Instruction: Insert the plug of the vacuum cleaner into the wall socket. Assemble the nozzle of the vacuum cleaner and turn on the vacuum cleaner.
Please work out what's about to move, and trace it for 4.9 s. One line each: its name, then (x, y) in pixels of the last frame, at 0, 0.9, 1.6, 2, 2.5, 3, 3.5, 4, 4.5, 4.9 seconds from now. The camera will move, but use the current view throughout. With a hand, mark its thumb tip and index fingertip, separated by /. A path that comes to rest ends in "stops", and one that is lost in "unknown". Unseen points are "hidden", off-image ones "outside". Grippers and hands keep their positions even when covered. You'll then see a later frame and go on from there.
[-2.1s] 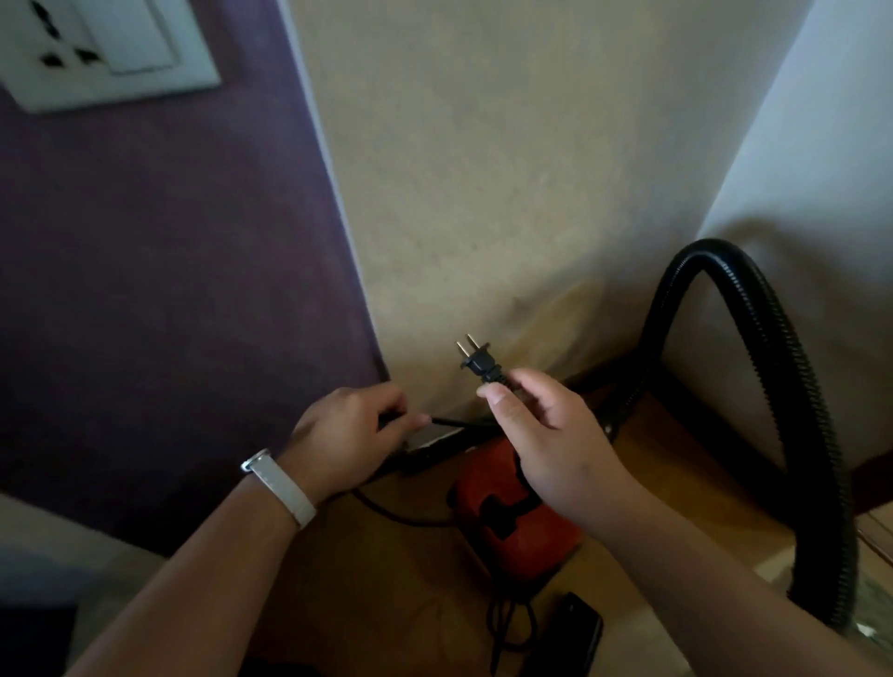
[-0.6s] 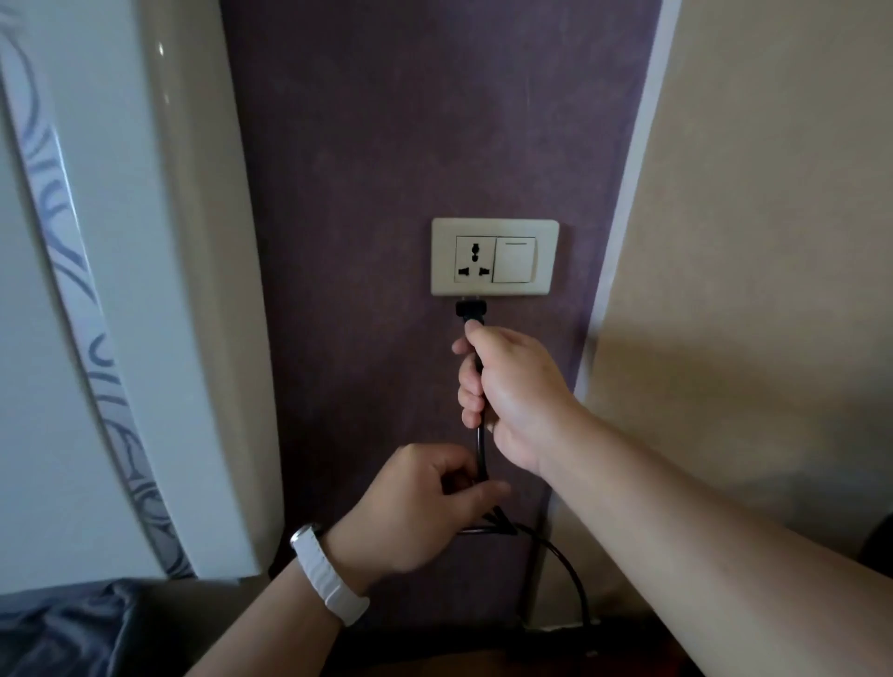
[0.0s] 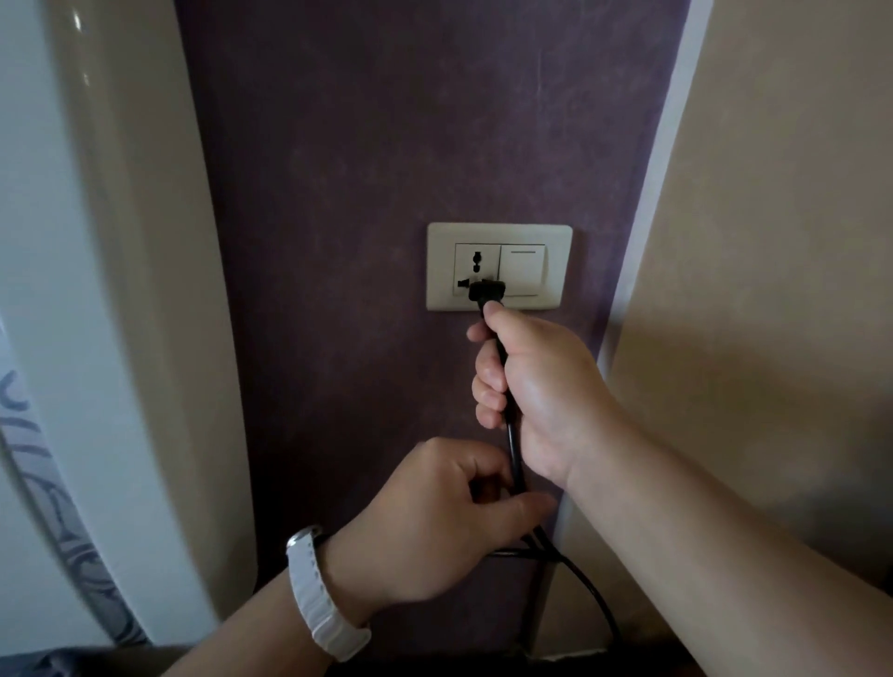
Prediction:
left hand: (550, 495)/(499, 518) (515, 503)/(496, 524) (489, 506)/(467, 485) (465, 489)/(450, 476) (480, 523)/(475, 495) outside/(643, 631) outside unknown
right hand: (487, 309)/(471, 338) (464, 305)/(487, 349) (465, 296)/(497, 335) (462, 279)/(487, 320) (519, 436)/(536, 398) outside/(699, 609) outside outside outside outside

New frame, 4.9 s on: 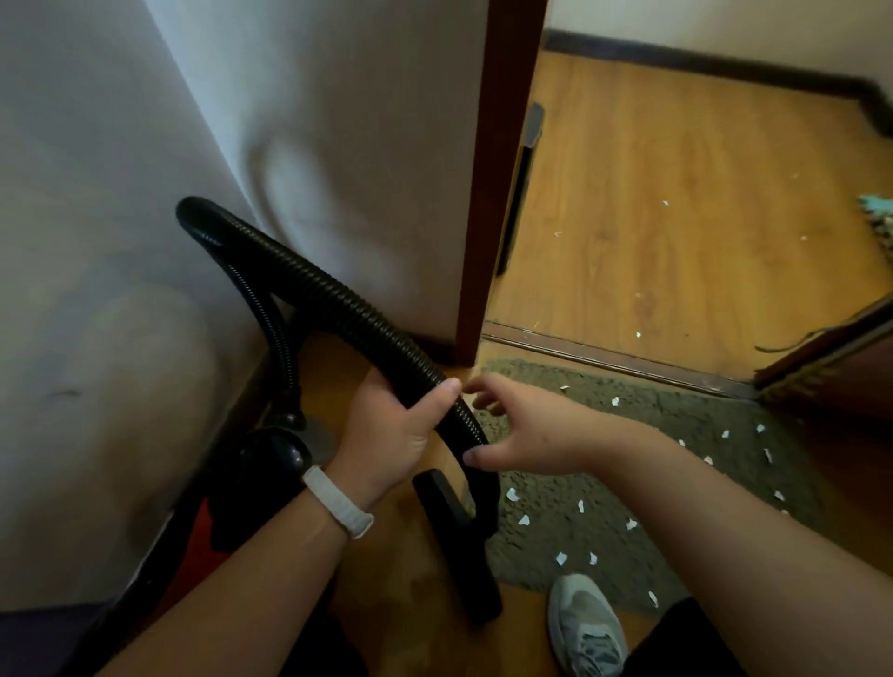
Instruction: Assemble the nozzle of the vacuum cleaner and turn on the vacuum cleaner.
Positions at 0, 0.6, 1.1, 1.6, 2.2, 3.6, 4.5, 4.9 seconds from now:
black vacuum hose with floor nozzle: (363, 328) (327, 362) (432, 429) (439, 427) (526, 549) (439, 620) (436, 595) (368, 609)
left hand: (459, 383)/(438, 383) (343, 361)/(345, 382) (451, 469)/(416, 443) (462, 462)/(430, 452) (517, 593)/(507, 549) (407, 355)/(368, 329) (320, 430)/(307, 385) (91, 532)/(93, 530)
right hand: (460, 463)/(458, 388) (503, 446)/(480, 419) (498, 429)/(491, 412) (535, 418)/(538, 381) (539, 418)/(549, 400) (478, 415)/(490, 387) (507, 419)/(510, 404) (413, 427)/(419, 412)

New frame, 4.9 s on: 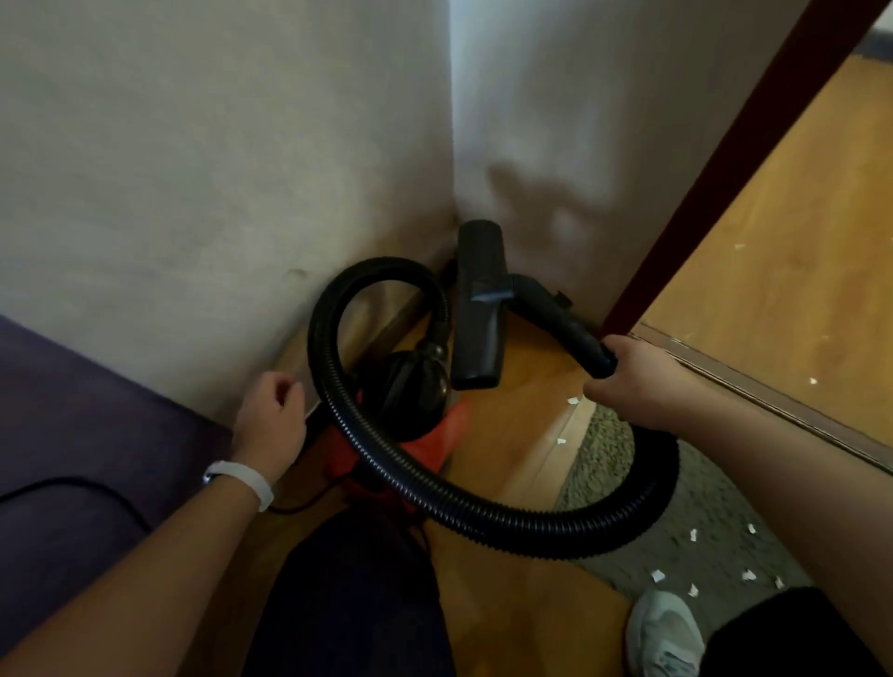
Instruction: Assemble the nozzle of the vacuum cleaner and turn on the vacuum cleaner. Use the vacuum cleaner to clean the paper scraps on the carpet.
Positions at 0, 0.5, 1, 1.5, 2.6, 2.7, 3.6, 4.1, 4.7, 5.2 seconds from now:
black vacuum hose with floor nozzle: (509, 529) (522, 515) (541, 519) (545, 529) (547, 526) (574, 540) (755, 554) (683, 519) (616, 544) (627, 532)
left hand: (299, 383)/(297, 384) (378, 473)/(368, 404) (379, 486)/(379, 413) (378, 480)/(375, 422) (486, 533)/(489, 463) (526, 562)/(524, 504) (715, 536)/(664, 486) (638, 496)/(610, 463) (585, 517)/(566, 481) (592, 506)/(574, 470)
right hand: (587, 385)/(595, 374) (597, 384)/(605, 366) (625, 385)/(628, 366) (605, 386)/(607, 366) (648, 385)/(660, 363) (677, 397)/(693, 372) (785, 454)/(786, 439) (728, 452)/(737, 447) (660, 481)/(666, 474) (670, 471)/(676, 467)

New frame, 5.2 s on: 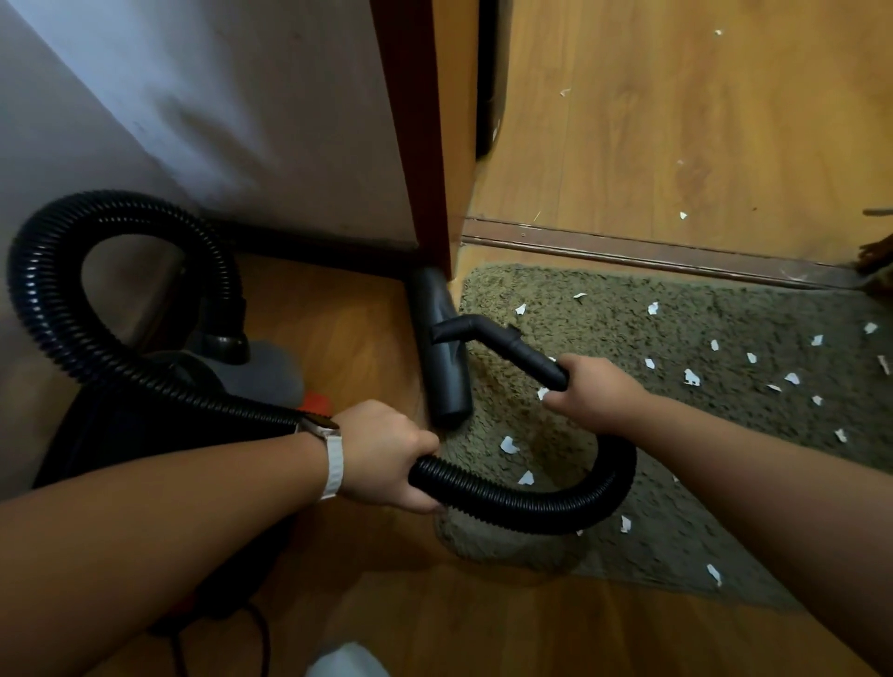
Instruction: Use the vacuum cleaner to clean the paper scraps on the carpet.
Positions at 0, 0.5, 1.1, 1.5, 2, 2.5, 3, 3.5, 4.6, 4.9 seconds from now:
black vacuum hose with floor nozzle: (509, 508) (562, 478) (552, 493) (591, 477) (559, 509) (628, 521) (602, 539) (622, 530) (612, 586) (597, 593)
left hand: (446, 500)/(413, 457) (494, 472)/(456, 433) (485, 477)/(449, 439) (526, 453)/(493, 418) (486, 488)/(454, 447) (542, 496)/(506, 449) (518, 509)/(487, 461) (542, 509)/(505, 458) (530, 568)/(509, 517) (517, 571)/(501, 523)
right hand: (546, 396)/(552, 386) (628, 384)/(640, 376) (603, 398)/(611, 388) (685, 405)/(699, 405) (606, 418)/(609, 407) (693, 444)/(706, 440) (653, 460)/(667, 456) (683, 455)/(688, 449) (659, 496)/(660, 484) (640, 490)/(651, 474)

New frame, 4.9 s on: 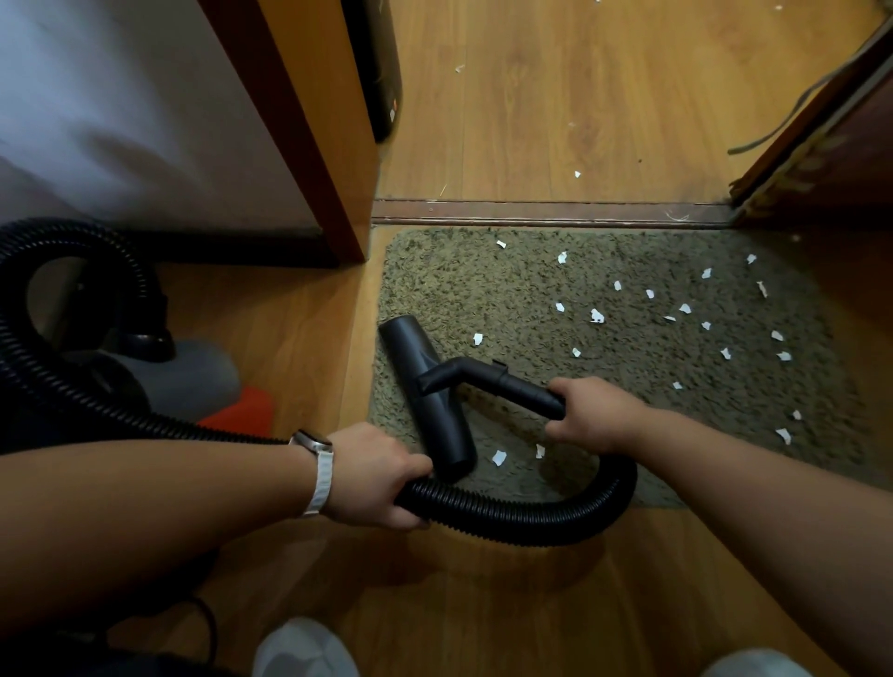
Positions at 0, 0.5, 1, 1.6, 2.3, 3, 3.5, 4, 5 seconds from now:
black vacuum hose with floor nozzle: (509, 522) (487, 511) (527, 526) (535, 516) (532, 481) (528, 433) (522, 384) (500, 404) (540, 414)
left hand: (431, 514)/(417, 476) (408, 503)/(396, 466) (440, 508)/(431, 469) (448, 499)/(437, 462) (446, 476)/(433, 445) (453, 417)/(434, 390) (445, 371)/(422, 352) (422, 390)/(404, 369) (455, 394)/(435, 371)
right hand: (546, 426)/(554, 410) (530, 405)/(535, 392) (555, 444)/(562, 428) (569, 433)/(579, 420) (585, 389)/(596, 381) (589, 357)/(600, 351) (591, 312)/(600, 313) (550, 324)/(558, 320) (622, 344)/(634, 342)

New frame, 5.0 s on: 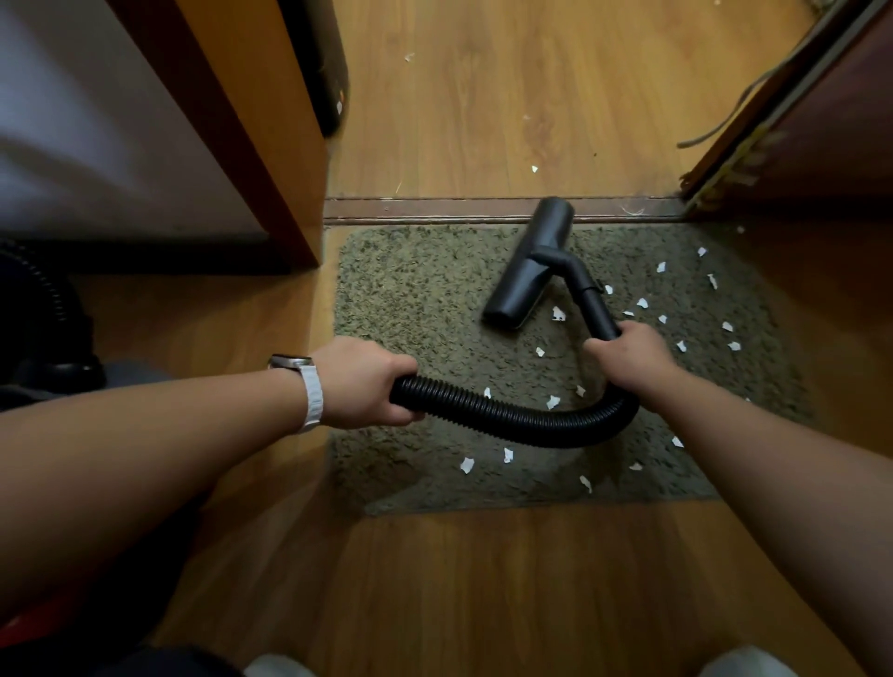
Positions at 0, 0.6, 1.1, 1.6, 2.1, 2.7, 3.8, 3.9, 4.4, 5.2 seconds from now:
black vacuum hose with floor nozzle: (509, 422) (515, 425) (539, 453) (540, 488) (571, 545) (574, 574) (602, 515) (611, 504) (623, 543) (634, 553)
red and black vacuum cleaner body: (63, 391) (63, 391) (63, 391) (63, 391) (63, 391) (63, 391) (63, 391) (170, 440) (224, 506) (202, 497)
left hand: (422, 408)/(399, 385) (430, 414)/(405, 391) (455, 431)/(432, 402) (456, 454)/(438, 420) (472, 520)/(458, 482) (463, 543)/(452, 503) (490, 490)/(477, 453) (512, 485)/(496, 444) (578, 564)/(519, 526) (590, 564)/(528, 523)
right hand: (587, 344)/(598, 341) (587, 344)/(593, 339) (598, 384)/(608, 383) (592, 423)/(596, 413) (609, 464)/(617, 454) (607, 488)/(616, 476) (630, 434)/(642, 421) (642, 426)/(651, 412) (649, 446)/(653, 430) (669, 463)/(669, 449)

